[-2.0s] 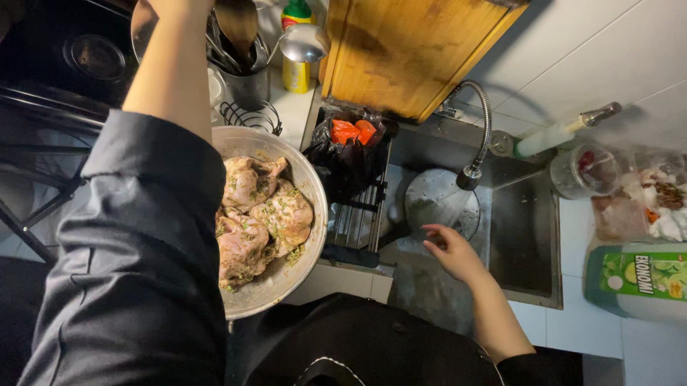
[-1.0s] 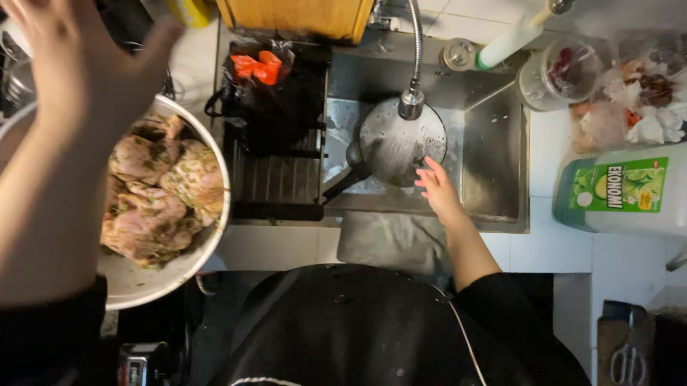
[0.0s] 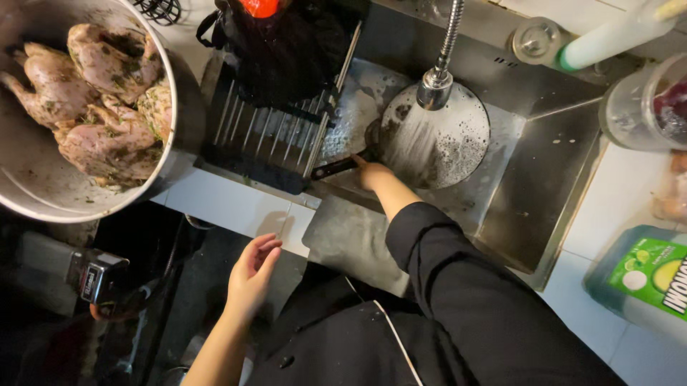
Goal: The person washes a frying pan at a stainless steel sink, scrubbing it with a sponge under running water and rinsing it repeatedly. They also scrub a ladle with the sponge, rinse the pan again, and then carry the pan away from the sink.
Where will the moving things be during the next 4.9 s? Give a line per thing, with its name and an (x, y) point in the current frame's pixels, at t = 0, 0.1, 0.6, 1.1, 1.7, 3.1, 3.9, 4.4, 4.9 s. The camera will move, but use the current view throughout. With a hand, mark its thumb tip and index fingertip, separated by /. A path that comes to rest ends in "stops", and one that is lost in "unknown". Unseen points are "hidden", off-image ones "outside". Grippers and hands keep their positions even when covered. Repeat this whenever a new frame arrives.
black frying pan: (434, 135) (434, 135) (434, 135) (434, 135) (434, 135) (434, 135) (434, 139) (443, 139) (449, 137)
left hand: (277, 252)/(274, 237) (275, 256)/(272, 242) (312, 200)/(317, 193) (408, 109)/(406, 119) (409, 52)/outside (379, 130)/(391, 136) (351, 180)/(343, 157) (369, 185)/(356, 178) (375, 189)/(354, 180)
right hand: (360, 177)/(348, 148) (365, 174)/(356, 150) (396, 120)/(389, 117) (466, 183)/(463, 173) (464, 207)/(462, 201) (415, 133)/(403, 134) outside (495, 121)/(494, 116) (490, 244)/(489, 236)

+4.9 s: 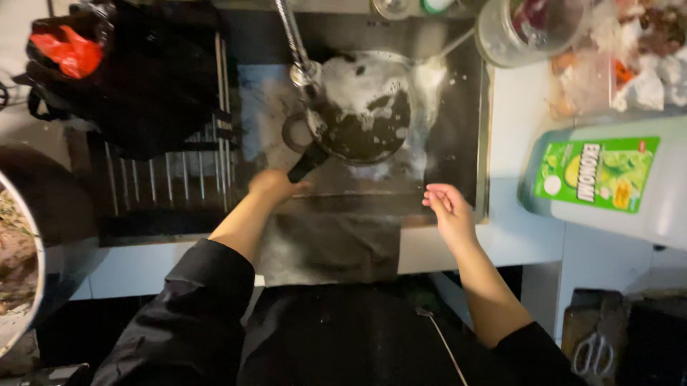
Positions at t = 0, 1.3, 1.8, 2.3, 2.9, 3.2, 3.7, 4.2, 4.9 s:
black frying pan: (360, 108) (352, 105) (367, 101) (364, 103) (357, 101) (348, 118) (343, 120) (347, 126) (364, 130)
maroon sponge with steel scourer: (534, 15) (534, 15) (534, 15) (534, 15) (527, 1) (518, 8) outside (365, 151) (377, 134)
left hand: (310, 186)/(288, 184) (299, 171)/(276, 183) (341, 164)/(343, 176) (356, 184)/(354, 184) (314, 198)/(306, 193) (327, 202)/(318, 208) (328, 193)/(319, 207) (300, 179)/(286, 185) (319, 190)/(302, 193)
right hand: (432, 196)/(429, 189) (432, 199)/(426, 193) (437, 198)/(431, 192) (446, 195)/(440, 188) (528, 18)/outside (492, 59)/(497, 12) (544, 15)/outside (364, 169)/(371, 152) (380, 150)/(373, 130)

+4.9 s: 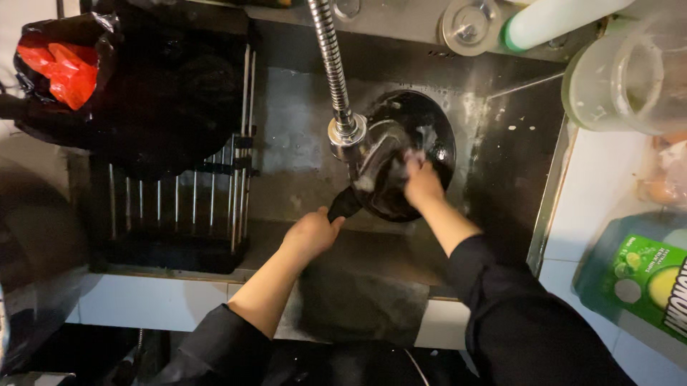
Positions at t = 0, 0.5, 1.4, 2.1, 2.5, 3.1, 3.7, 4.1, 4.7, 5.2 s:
black frying pan: (400, 155) (406, 166) (412, 168) (413, 167) (413, 171) (402, 171) (398, 172) (403, 171) (415, 166) (411, 155)
maroon sponge with steel scourer: (414, 161) (423, 150) (415, 131) (374, 190) (416, 115) (433, 130) (415, 137) (383, 158) (376, 191) (370, 178)
left hand: (340, 217)/(322, 214) (344, 214)/(329, 223) (349, 225)/(331, 241) (352, 225)/(337, 230) (351, 228)/(332, 228) (344, 231)/(327, 225) (334, 238)/(319, 233) (338, 232)/(323, 230) (348, 218)/(333, 218) (349, 220)/(334, 217)
right hand: (414, 179)/(409, 154) (421, 156)/(410, 143) (410, 149)/(406, 141) (364, 200)/(370, 180) (410, 110)/(416, 111) (431, 135)/(433, 122) (408, 156)/(405, 141) (382, 170)/(375, 156) (366, 197)/(374, 180) (354, 179)/(384, 157)

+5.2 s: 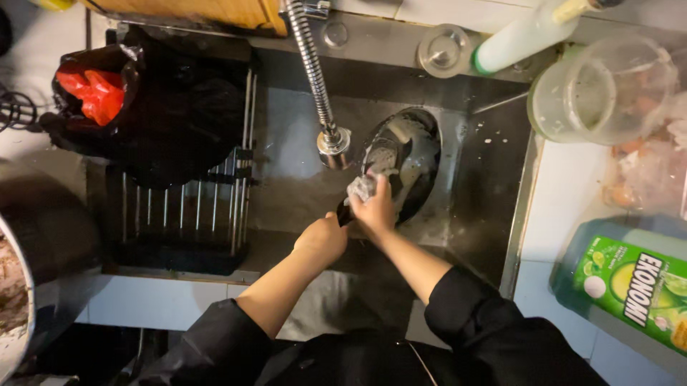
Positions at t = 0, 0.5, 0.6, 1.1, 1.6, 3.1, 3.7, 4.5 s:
black frying pan: (400, 166) (400, 169) (410, 176) (390, 174) (344, 165) (369, 168) (349, 153) (400, 147)
maroon sponge with steel scourer: (363, 188) (409, 143) (422, 136) (377, 181) (585, 76) (605, 91) stops
left hand: (343, 227)/(329, 225) (333, 238)/(318, 239) (336, 247)/(322, 247) (340, 245)/(331, 251) (314, 249)/(305, 251) (315, 269)/(307, 259) (312, 245)/(300, 236) (304, 219)/(301, 207)
right hand: (347, 188)/(375, 168) (406, 146)/(410, 136) (407, 146)/(400, 134) (385, 180)/(380, 172) (559, 62)/(568, 53) (309, 147)/(329, 129) (332, 171)/(323, 168) (391, 166)/(393, 168)

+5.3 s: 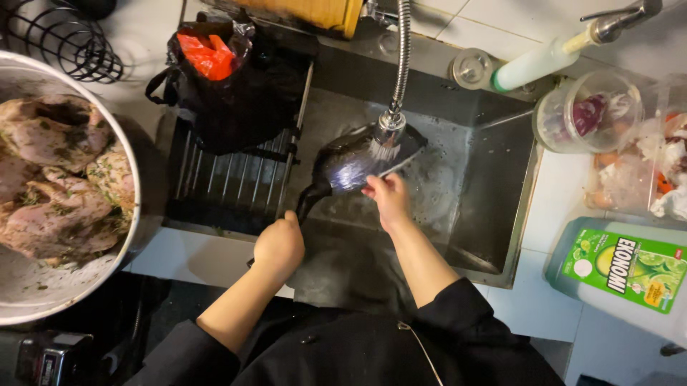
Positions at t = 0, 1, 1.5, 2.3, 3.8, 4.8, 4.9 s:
black frying pan: (368, 157) (396, 175) (396, 173) (376, 161) (391, 187) (400, 165) (401, 164)
flexible chrome faucet sprayer: (390, 128) (390, 128) (390, 128) (403, 100) (405, 107) (411, 123) (398, 126)
left hand: (290, 233)/(288, 226) (344, 264)/(331, 266) (352, 262)/(340, 258) (348, 249)/(336, 246) (329, 222)/(326, 212) (351, 243)/(342, 239) (352, 242)/(344, 238)
right hand: (372, 175)/(374, 176) (351, 172)/(356, 145) (392, 129)/(377, 123) (389, 97)/(395, 89) (389, 92)/(395, 78) (430, 113)/(419, 107) (420, 113)/(405, 100)

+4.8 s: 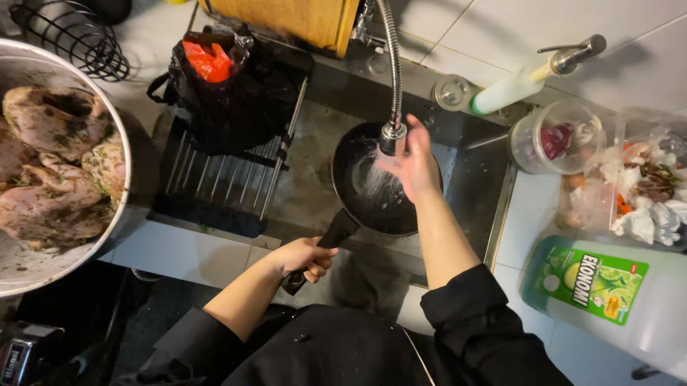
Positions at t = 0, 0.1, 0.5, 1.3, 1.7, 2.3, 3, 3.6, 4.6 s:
black frying pan: (385, 179) (387, 178) (374, 171) (368, 186) (377, 188) (439, 179) (457, 143) (458, 132) (434, 183)
maroon sponge with steel scourer: (558, 139) (558, 139) (558, 139) (558, 139) (558, 139) (558, 139) (558, 139) (558, 139) (578, 127)
flexible chrome faucet sprayer: (393, 137) (380, 139) (374, 141) stops
left hand: (335, 252)/(327, 248) (336, 251)/(329, 247) (324, 250)/(315, 246) (320, 262)/(312, 256) (331, 272)/(324, 267) (354, 281)/(353, 267) (376, 265)/(385, 240) (379, 255)/(378, 238) (354, 290)/(351, 275)
right hand: (414, 132)/(404, 127) (404, 131)/(391, 119) (368, 126)/(364, 125) (385, 60)/(379, 29) (384, 40)/(381, 32) (581, 67)/(591, 40) (578, 47)/(571, 37) (565, 50)/(558, 43) (568, 134)/(591, 120)

